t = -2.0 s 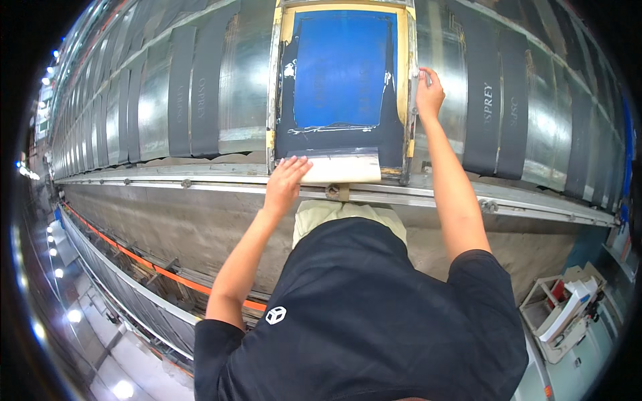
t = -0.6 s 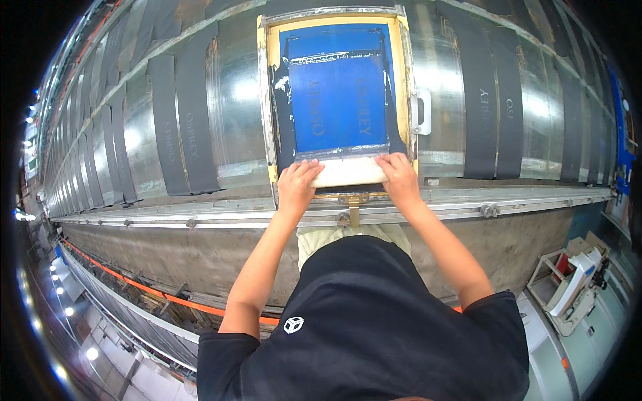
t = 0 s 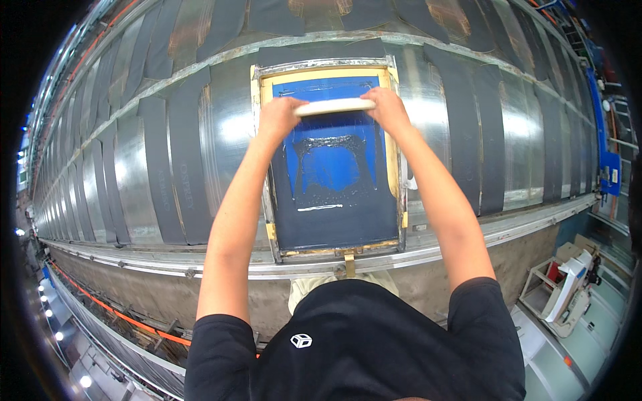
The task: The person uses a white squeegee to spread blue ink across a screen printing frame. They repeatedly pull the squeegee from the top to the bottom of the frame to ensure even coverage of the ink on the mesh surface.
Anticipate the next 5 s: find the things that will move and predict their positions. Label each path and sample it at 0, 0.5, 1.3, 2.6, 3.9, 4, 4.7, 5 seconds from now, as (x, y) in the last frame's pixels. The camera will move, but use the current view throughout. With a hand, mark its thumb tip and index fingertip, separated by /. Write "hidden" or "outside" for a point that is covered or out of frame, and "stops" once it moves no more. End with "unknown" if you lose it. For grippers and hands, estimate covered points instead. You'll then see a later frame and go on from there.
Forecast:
white squeegee: (334, 107) (343, 219) (335, 107) (255, 226) (184, 193) (183, 186) (188, 209) (189, 227)
screen printing frame with blue mesh: (332, 157) (332, 157) (332, 157) (240, 165) (192, 176) (191, 177) stops
left hand: (294, 115)/(306, 102) (306, 226)/(317, 214) (296, 113)/(307, 101) (229, 243)/(231, 228) (166, 205)/(168, 192) (164, 198)/(166, 185) (169, 214)/(173, 206) (171, 231)/(174, 220)
right hand: (368, 108)/(363, 97) (380, 221)/(373, 208) (368, 109)/(363, 96) (309, 127)/(312, 122) (236, 159)/(243, 151) (235, 160)/(243, 152) (212, 215)/(202, 202) (214, 231)/(203, 217)

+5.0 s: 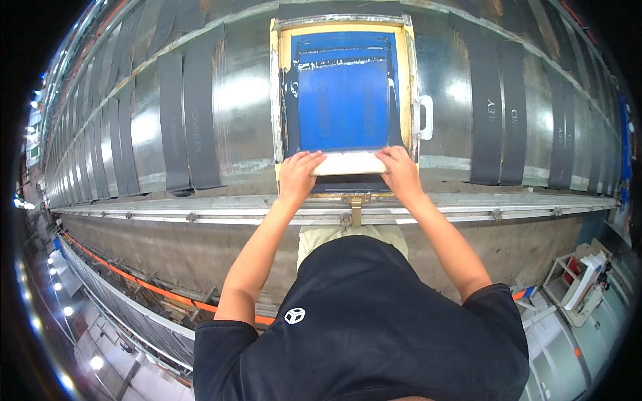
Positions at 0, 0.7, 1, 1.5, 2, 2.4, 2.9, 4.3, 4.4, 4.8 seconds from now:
white squeegee: (348, 162) (351, 98) (348, 171) (349, 62) (349, 108) (349, 173) (342, 176) (201, 170) (197, 147) (187, 93)
screen printing frame with blue mesh: (345, 106) (345, 106) (345, 106) (345, 106) (345, 106) (345, 106) (335, 100) (208, 124) (209, 123) (194, 130)
left hand: (309, 167)/(322, 153) (314, 101)/(324, 94) (311, 177)/(324, 164) (311, 69)/(320, 58) (313, 107)/(321, 103) (314, 180)/(323, 169) (305, 188)/(311, 173) (183, 180)/(186, 167) (179, 159)/(182, 146) (172, 105)/(178, 94)
right hand: (385, 170)/(378, 151) (388, 105)/(383, 92) (388, 175)/(379, 160) (382, 66)/(380, 55) (386, 116)/(381, 101) (387, 163)/(393, 143) (410, 79)/(411, 76) (246, 102)/(251, 95) (247, 106)/(254, 99) (207, 92)/(204, 79)

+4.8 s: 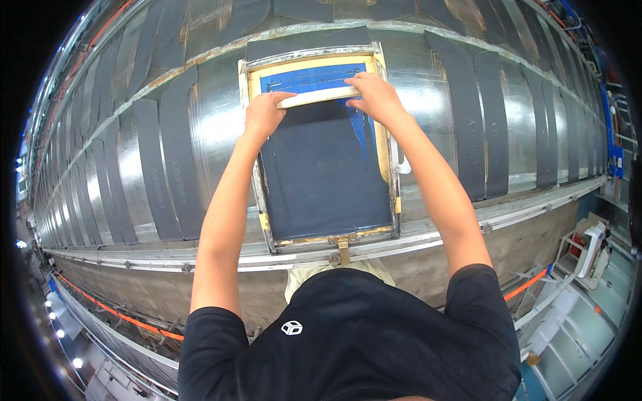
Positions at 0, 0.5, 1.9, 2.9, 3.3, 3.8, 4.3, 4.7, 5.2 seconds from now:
white squeegee: (318, 97) (335, 206) (331, 176) (335, 210) (339, 203) (239, 220) (191, 229) (194, 239) (171, 151)
screen printing frame with blue mesh: (322, 146) (322, 146) (322, 146) (322, 146) (325, 140) (219, 164) (180, 177) (181, 177) (166, 181)
left hand: (283, 109)/(294, 97) (299, 213)/(311, 199) (292, 185)/(302, 172) (298, 217)/(308, 206) (303, 217)/(312, 203) (217, 241)/(217, 224) (174, 246)/(174, 232) (175, 248)/(177, 236) (152, 165)/(156, 152)
right hand: (355, 101)/(352, 85) (371, 210)/(363, 194) (369, 178)/(359, 161) (368, 213)/(363, 197) (397, 112)/(400, 108) (280, 128)/(285, 123) (221, 149)/(225, 144) (223, 145)/(226, 140) (186, 152)/(184, 134)

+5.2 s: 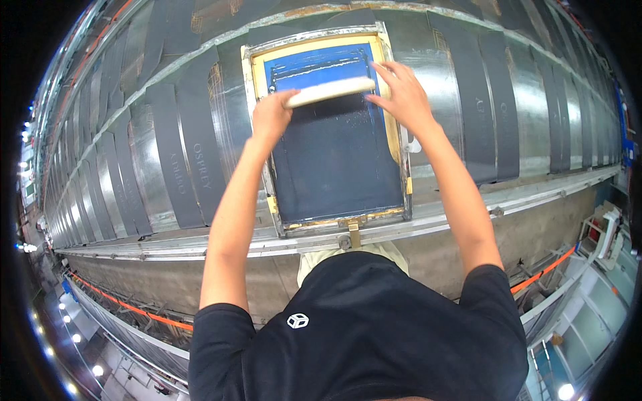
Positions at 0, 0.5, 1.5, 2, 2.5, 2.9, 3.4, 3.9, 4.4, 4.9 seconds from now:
white squeegee: (327, 92) (338, 165) (327, 98) (337, 169) (325, 64) (339, 145) (345, 188) (279, 201) (215, 214) (216, 228)
screen printing frame with blue mesh: (329, 128) (329, 128) (329, 128) (329, 128) (329, 128) (329, 128) (333, 124) (256, 139) (198, 159) (204, 159)
left hand: (288, 107)/(298, 91) (299, 176)/(311, 162) (290, 109)/(297, 98) (297, 181)/(307, 164) (288, 78)/(296, 65) (300, 147)/(308, 143) (306, 202)/(316, 187) (254, 223)/(255, 204) (195, 232)/(196, 218) (195, 236)/(197, 224)
right hand: (374, 93)/(376, 72) (377, 168)/(368, 153) (363, 100)/(358, 87) (374, 171)/(366, 154) (358, 65)/(355, 56) (374, 149)/(368, 133) (410, 101)/(414, 93) (327, 97)/(329, 92) (246, 129)/(249, 125) (249, 124)/(253, 119)

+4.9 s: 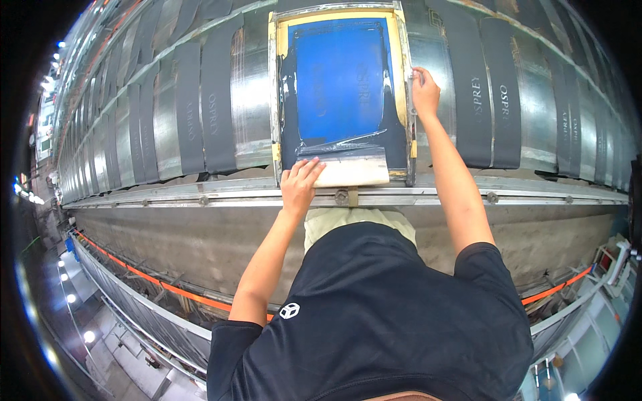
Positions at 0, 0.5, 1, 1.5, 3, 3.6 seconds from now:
white squeegee: (347, 170) (346, 59) (346, 120) (342, 74) (346, 39) (350, 150)
left hand: (308, 178)/(323, 162) (303, 70)/(315, 59) (308, 124)/(321, 114) (306, 82)/(316, 71) (311, 45)/(319, 37) (313, 152)/(324, 142)
right hand: (417, 72)/(415, 69) (386, 61)/(390, 45) (382, 125)/(375, 110) (379, 78)/(371, 64) (375, 41)/(372, 32) (382, 156)/(378, 139)

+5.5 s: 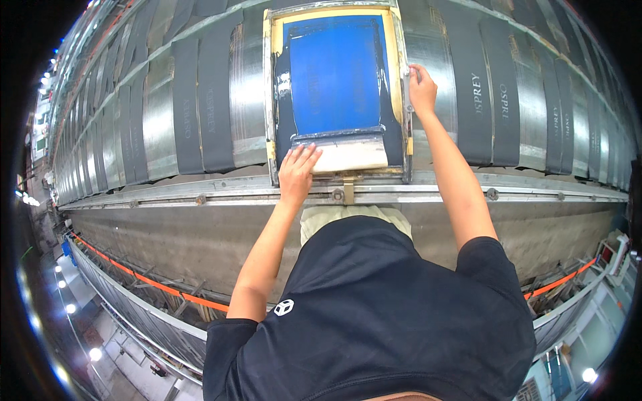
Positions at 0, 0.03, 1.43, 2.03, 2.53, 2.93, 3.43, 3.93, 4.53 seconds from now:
white squeegee: (345, 154) (345, 147) (338, 77) (343, 103) (344, 97) (346, 35) (349, 146) (354, 145) (226, 162)
screen printing frame with blue mesh: (337, 89) (338, 89) (332, 83) (332, 83) (332, 83) (332, 83) (332, 83) (342, 84) (214, 108)
left hand: (304, 167)/(319, 148) (304, 161)/(319, 141) (297, 88)/(310, 74) (305, 108)/(315, 100) (305, 106)/(316, 95) (308, 43)/(317, 34) (311, 154)/(322, 143) (316, 156)/(327, 140) (205, 179)/(207, 163)
right hand: (412, 69)/(410, 66) (413, 69)/(412, 66) (375, 82)/(367, 66) (380, 110)/(371, 93) (384, 103)/(373, 86) (371, 38)/(371, 29) (387, 151)/(378, 136) (417, 63)/(418, 61) (270, 75)/(273, 73)

